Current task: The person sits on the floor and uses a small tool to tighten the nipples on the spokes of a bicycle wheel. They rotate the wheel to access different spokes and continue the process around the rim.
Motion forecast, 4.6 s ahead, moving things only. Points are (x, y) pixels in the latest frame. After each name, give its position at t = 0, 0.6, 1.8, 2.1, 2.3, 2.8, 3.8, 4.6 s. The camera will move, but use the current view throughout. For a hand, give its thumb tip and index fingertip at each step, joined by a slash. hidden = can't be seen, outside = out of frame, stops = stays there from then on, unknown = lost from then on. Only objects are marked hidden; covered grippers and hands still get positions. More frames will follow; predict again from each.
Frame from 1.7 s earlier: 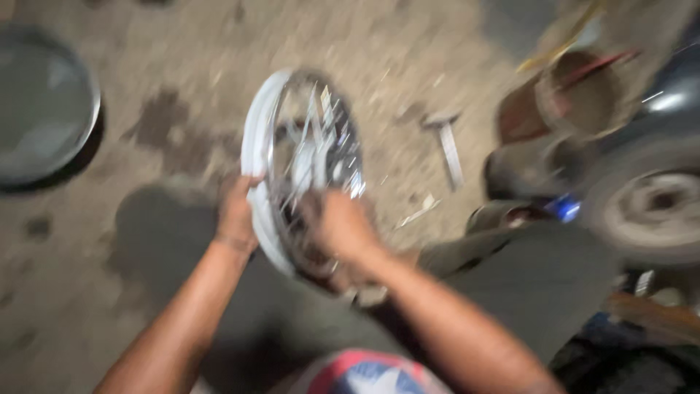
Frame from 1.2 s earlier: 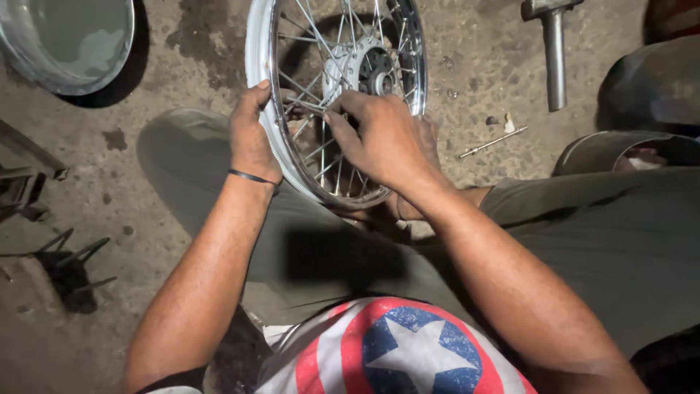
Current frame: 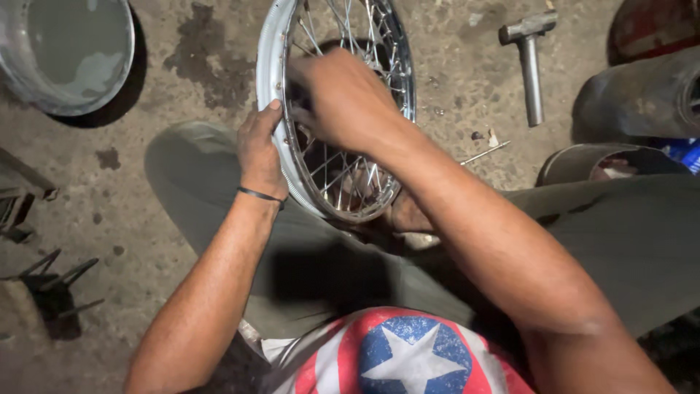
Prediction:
small metal spoke wrench: (311, 142) (314, 140) (309, 128) (312, 132) hidden hidden (299, 128) (310, 128)
right hand: (311, 115)/(312, 93) (318, 148)/(328, 137) (317, 138)/(322, 128) (316, 141)/(321, 129) (310, 112)/(312, 96) (315, 118)/(312, 105) (298, 134)/(323, 141) (307, 140)/(333, 140)

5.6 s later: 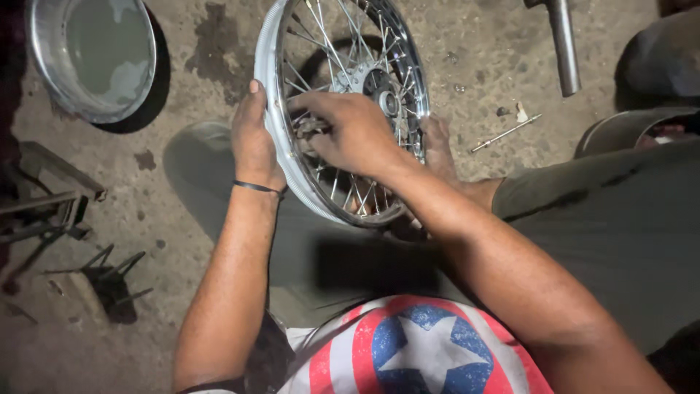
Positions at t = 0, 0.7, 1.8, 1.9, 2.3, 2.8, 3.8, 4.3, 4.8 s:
small metal spoke wrench: (310, 128) (302, 133) (313, 136) (326, 135) (314, 126) (313, 121) (313, 64) (318, 79) (323, 83)
left hand: (251, 81)/(278, 97) (253, 82)/(285, 89) (270, 81)/(295, 104) (270, 80)/(304, 100) (270, 81)/(295, 102) (272, 84)/(292, 98) (288, 70)/(310, 81) (290, 64)/(317, 73) (291, 62)/(316, 70)
right hand: (314, 134)/(300, 104) (304, 133)/(292, 112) (324, 153)/(321, 136) (335, 141)/(333, 121) (326, 129)/(330, 118) (332, 120)/(335, 118) (330, 81)/(334, 75) stops

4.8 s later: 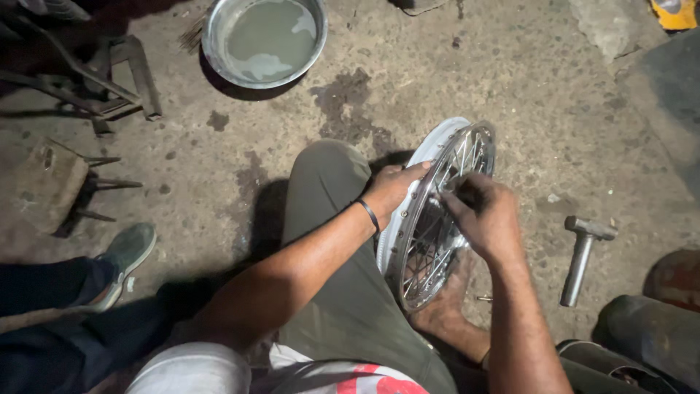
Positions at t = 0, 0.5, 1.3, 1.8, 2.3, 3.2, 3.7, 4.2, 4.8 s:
spoked chrome wheel: (436, 213) (436, 214) (434, 204) (434, 208) (434, 214) (435, 219) (434, 220) (439, 218) (464, 242)
small metal spoke wrench: (441, 192) (438, 207) (445, 188) (443, 189) (443, 186) (444, 180) (442, 205) (474, 213) (518, 223)
left hand: (429, 164)/(434, 178) (429, 162)/(435, 175) (432, 153)/(439, 163) (432, 153)/(439, 164) (431, 153)/(437, 164) (435, 156)/(442, 169) (433, 160)/(440, 175) (427, 168)/(433, 176) (490, 187)/(497, 198)
right hand: (448, 198)/(455, 193) (440, 208)/(449, 204) (453, 189)/(459, 193) (453, 189)/(458, 194) (424, 218)/(429, 217) (456, 188)/(465, 182) (446, 203)/(455, 192) (422, 229)/(433, 227) (509, 234)/(504, 231)

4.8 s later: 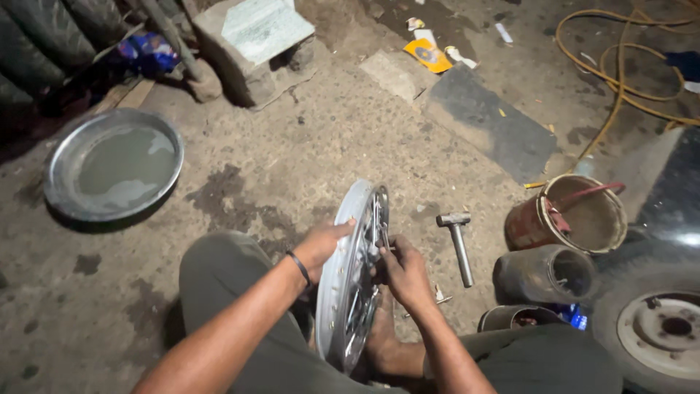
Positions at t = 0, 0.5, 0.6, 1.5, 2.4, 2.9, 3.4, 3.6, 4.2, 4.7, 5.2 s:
spoked chrome wheel: (353, 274) (329, 253) stops
small metal spoke wrench: (385, 241) (358, 255) (345, 255) (302, 234) (317, 264) (317, 227) (314, 232) (311, 269) (312, 272) (326, 230) (322, 258)
left hand: (351, 223)/(362, 228) (300, 209)/(306, 215) (295, 206)/(304, 217) (286, 207)/(300, 216) (288, 237)/(303, 246) (295, 236)/(310, 246) (296, 237)/(307, 251) (294, 235)/(311, 254) (296, 234)/(312, 255) (299, 235)/(309, 250) (298, 233)/(315, 248)
right hand: (383, 252)/(380, 251) (356, 260)/(358, 254) (341, 260)/(343, 251) (296, 245)/(296, 228) (328, 257)/(332, 256) (314, 226)/(321, 225) (318, 217)/(325, 217) (317, 261)/(327, 277) (319, 266)/(323, 285) (328, 214)/(331, 226) (330, 252)/(336, 270)

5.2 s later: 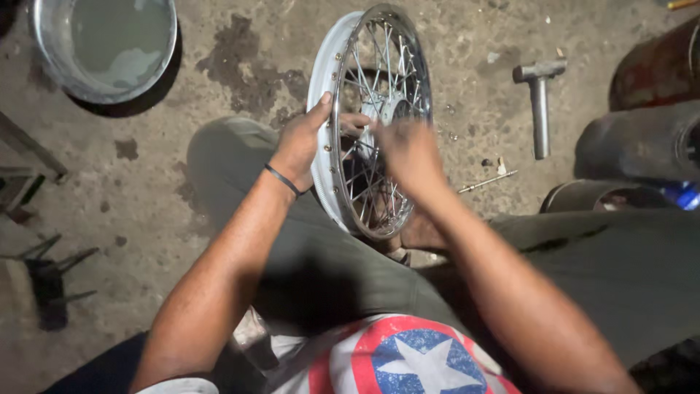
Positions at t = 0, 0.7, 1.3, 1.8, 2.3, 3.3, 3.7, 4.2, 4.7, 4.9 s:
small metal spoke wrench: (362, 128) (362, 90) (365, 110) (342, 141) (353, 154) (351, 146) (354, 96) (352, 146) (348, 143) (348, 141)
left hand: (328, 95)/(352, 115) (331, 97)/(352, 112) (330, 100)/(351, 118) (302, 93)/(320, 110) (310, 92)/(325, 112) (321, 99)/(347, 117) (326, 99)/(345, 116) (306, 96)/(321, 113) stops
right hand: (371, 119)/(380, 143) (366, 60)/(373, 85) (371, 89)/(374, 112) (355, 156)/(360, 157) (369, 164)/(380, 157) (355, 142)/(367, 156) (360, 67)/(368, 89) (375, 148)/(381, 155) (374, 154)/(377, 153) (366, 141)/(366, 144)

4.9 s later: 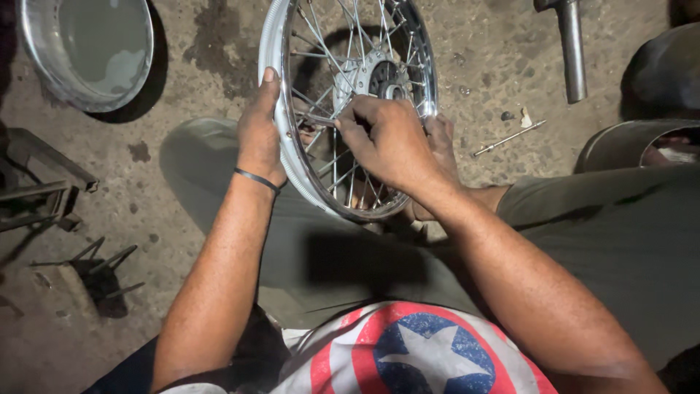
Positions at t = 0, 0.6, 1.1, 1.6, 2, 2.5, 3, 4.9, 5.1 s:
spoked chrome wheel: (348, 90) (353, 90) (348, 98) (351, 92) (349, 90) (349, 88) (355, 87) (372, 48) (372, 73)
small metal spoke wrench: (322, 119) (317, 77) (319, 135) (321, 67) (317, 114) (327, 117) (320, 115) hidden hidden
left hand: (267, 71)/(292, 89) (286, 74)/(316, 89) (282, 74)/(318, 86) (288, 73)/(317, 87) (279, 72)/(301, 92) (262, 72)/(292, 96) (292, 132)/(304, 121) (348, 83)/(355, 63) (338, 101)/(346, 78)
right hand: (341, 117)/(344, 119) (319, 44)/(337, 50) (330, 139)/(347, 151) (320, 34)/(333, 45) (323, 112)/(346, 131) (351, 116)/(354, 116) (328, 121)/(334, 110) (370, 76)/(371, 65) (371, 116)/(380, 109)

